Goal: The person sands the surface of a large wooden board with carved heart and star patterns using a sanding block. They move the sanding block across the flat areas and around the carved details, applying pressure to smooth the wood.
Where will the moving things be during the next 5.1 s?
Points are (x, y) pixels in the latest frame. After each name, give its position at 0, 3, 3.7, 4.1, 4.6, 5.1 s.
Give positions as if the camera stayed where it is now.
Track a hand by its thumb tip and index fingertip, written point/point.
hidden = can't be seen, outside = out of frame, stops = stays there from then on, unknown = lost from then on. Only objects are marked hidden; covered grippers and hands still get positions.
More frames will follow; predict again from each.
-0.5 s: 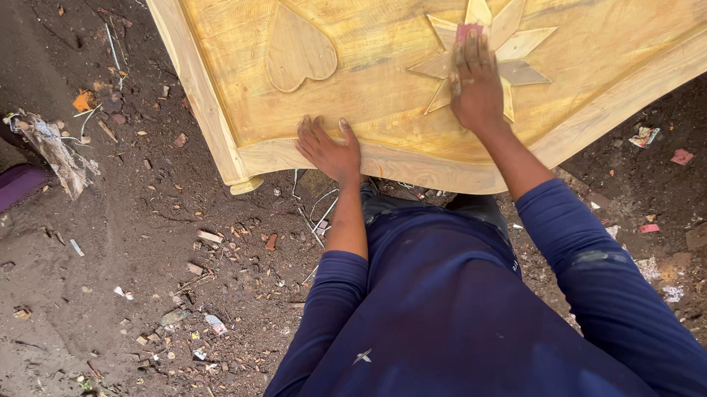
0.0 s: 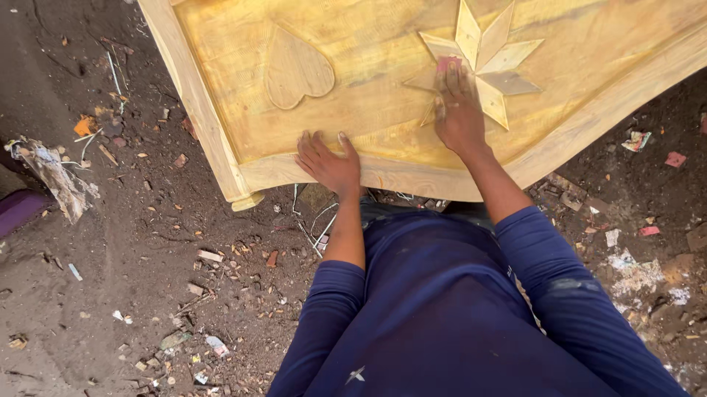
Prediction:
red sandpaper piece: (449, 69) hidden (474, 104) (480, 61) (472, 110) (473, 110)
right hand: (451, 99)/(456, 67) (459, 75)/(460, 62) (459, 134)/(464, 104) (460, 98)/(470, 61) (458, 141)/(461, 110) (463, 152)/(463, 113)

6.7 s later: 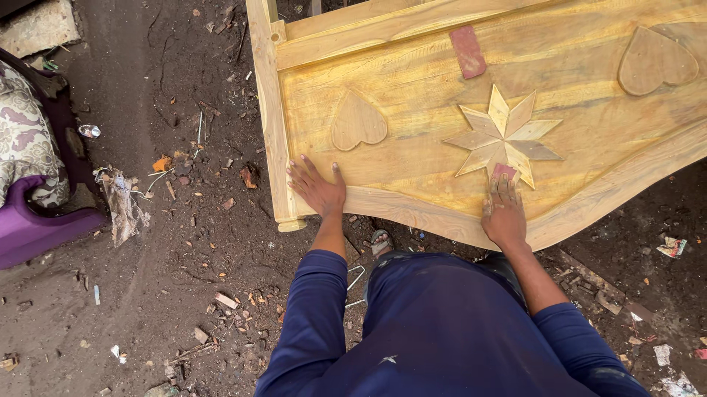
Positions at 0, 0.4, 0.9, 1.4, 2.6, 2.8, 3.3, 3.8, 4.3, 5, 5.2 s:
red sandpaper piece: (503, 176) (508, 178) (507, 173) (507, 170) (452, 203) (454, 208) (444, 200) (429, 207) (431, 209) (416, 204) (428, 207)
left hand: (335, 164)/(300, 155) (303, 163)/(268, 164) (316, 166)/(282, 168) (454, 208)/(449, 174) (326, 191)/(295, 179) stops
right hand: (486, 204)/(495, 178) (492, 203)/(499, 179) (489, 198)/(497, 177) (491, 206)/(499, 177) (464, 222)/(460, 213) (459, 231)/(460, 214) (444, 211)/(441, 197) (439, 219)/(428, 203) (442, 223)/(432, 201) (409, 213)/(405, 191) (433, 222)/(427, 199)

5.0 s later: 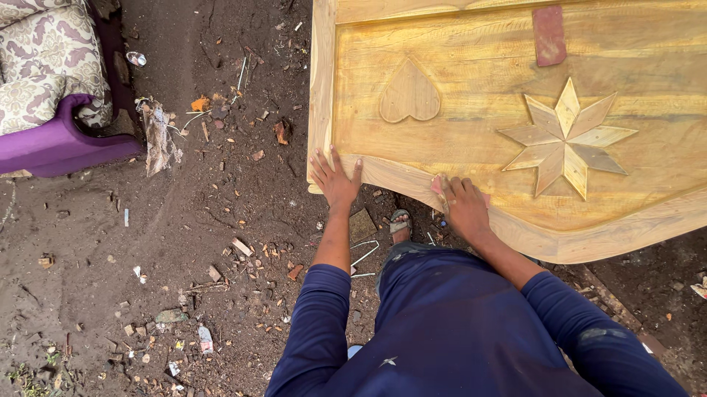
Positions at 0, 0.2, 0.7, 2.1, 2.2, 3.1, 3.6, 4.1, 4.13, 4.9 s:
red sandpaper piece: (453, 191) (465, 195) (441, 178) (526, 219) (514, 207) (508, 209) (495, 211) (511, 214) stops
left hand: (360, 161)/(330, 145) (360, 161)/(330, 145) (373, 166)/(345, 148) (367, 163)/(338, 147) (369, 164)/(341, 147) (500, 209)/(501, 203) (490, 203)/(489, 203) (502, 207)/(498, 204) (502, 207)/(499, 205) (495, 210)/(499, 205)
right hand: (443, 199)/(444, 175) (468, 212)/(466, 187) (429, 190)/(428, 169) (518, 230)/(512, 210) (506, 225)/(498, 199) (512, 217)/(515, 207) (495, 211)/(499, 200) (520, 221)/(515, 204) (520, 221)/(515, 203) (512, 214)/(514, 210)

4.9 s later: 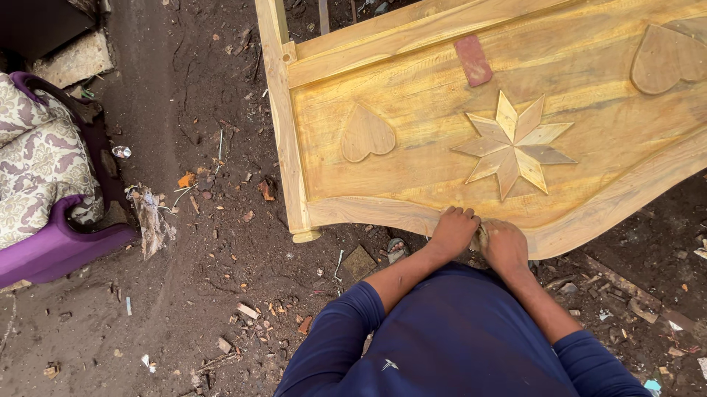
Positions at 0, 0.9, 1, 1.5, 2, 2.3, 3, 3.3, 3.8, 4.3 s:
red sandpaper piece: (479, 234) (393, 220) (404, 220) (491, 232) (440, 219) (483, 228) (412, 210) (506, 230) (478, 228) (462, 217)
left hand: (467, 231)/(470, 226) (385, 216)/(386, 215) (396, 218)/(396, 218) (479, 235)/(476, 233) (430, 220)/(436, 207) (473, 231)/(474, 215) (403, 212)/(409, 202) (492, 235)/(494, 227) (462, 231)/(477, 218) (443, 228)/(447, 210)
right hand: (482, 233)/(484, 229) (403, 223)/(399, 216) (413, 224)/(410, 217) (492, 240)/(491, 227) (449, 224)/(445, 211) (492, 237)/(487, 220) (422, 217)/(421, 210) (515, 243)/(513, 229) (478, 232)/(487, 225) (477, 229)/(477, 217)

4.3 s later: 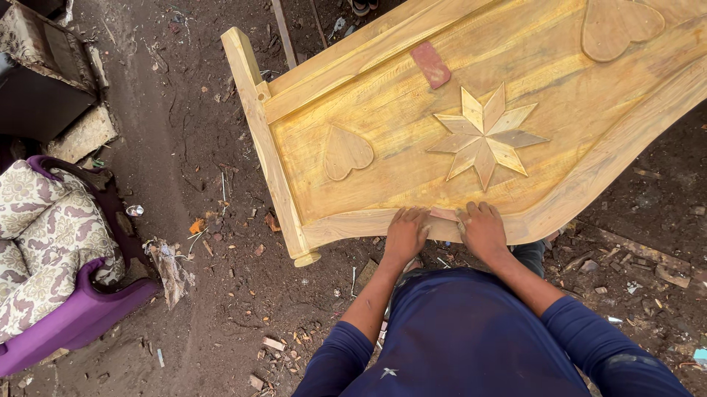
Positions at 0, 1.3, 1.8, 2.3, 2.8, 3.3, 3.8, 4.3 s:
red sandpaper piece: (444, 215) (449, 213) (519, 184) (487, 154) (486, 152) (481, 160) (479, 141) (484, 144)
left hand: (428, 228)/(429, 211) (432, 215)/(430, 212) (430, 219)/(411, 190) (428, 235)/(420, 210) (464, 240)/(460, 213) (385, 225)/(372, 210) (378, 210)/(366, 216) (380, 210)/(373, 211)
right hand: (460, 224)/(459, 212) (464, 224)/(463, 215) (515, 198)/(519, 186) (473, 181)/(477, 155) (472, 179)/(480, 149) (478, 180)/(486, 147) (471, 163)/(473, 140) (483, 168)/(480, 141)

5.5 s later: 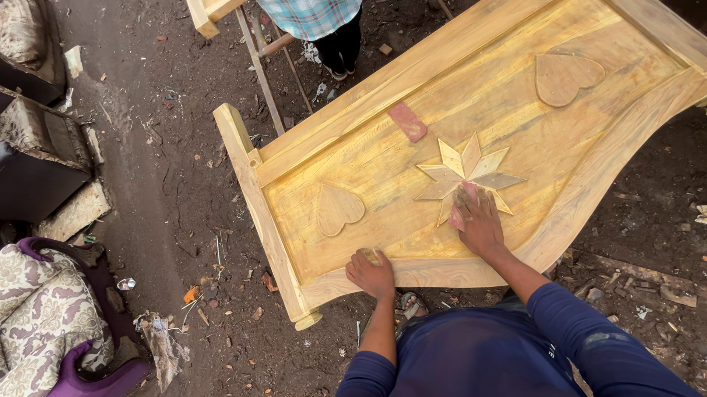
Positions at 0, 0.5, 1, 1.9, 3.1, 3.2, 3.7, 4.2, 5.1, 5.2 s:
red sandpaper piece: (462, 204) (477, 162) (472, 170) (470, 149) (468, 212) (466, 213) (462, 227) (489, 221) (497, 229) (502, 228)
left hand: (376, 249)/(367, 252) (378, 252)/(367, 253) (377, 250)/(366, 253) (375, 247)/(366, 248) (376, 246)/(367, 250) (374, 245)/(366, 249) (383, 260)/(368, 251) (446, 247)/(425, 248) (481, 241)/(462, 240) (480, 241)/(459, 240)
right hand: (462, 224)/(457, 192) (469, 184)/(468, 158) (462, 180)/(464, 161) (464, 165)/(465, 145) (458, 229)/(464, 200) (458, 235)/(462, 206) (450, 248)/(460, 219) (486, 239)/(479, 222) (502, 252)/(491, 232) (499, 250)/(491, 233)

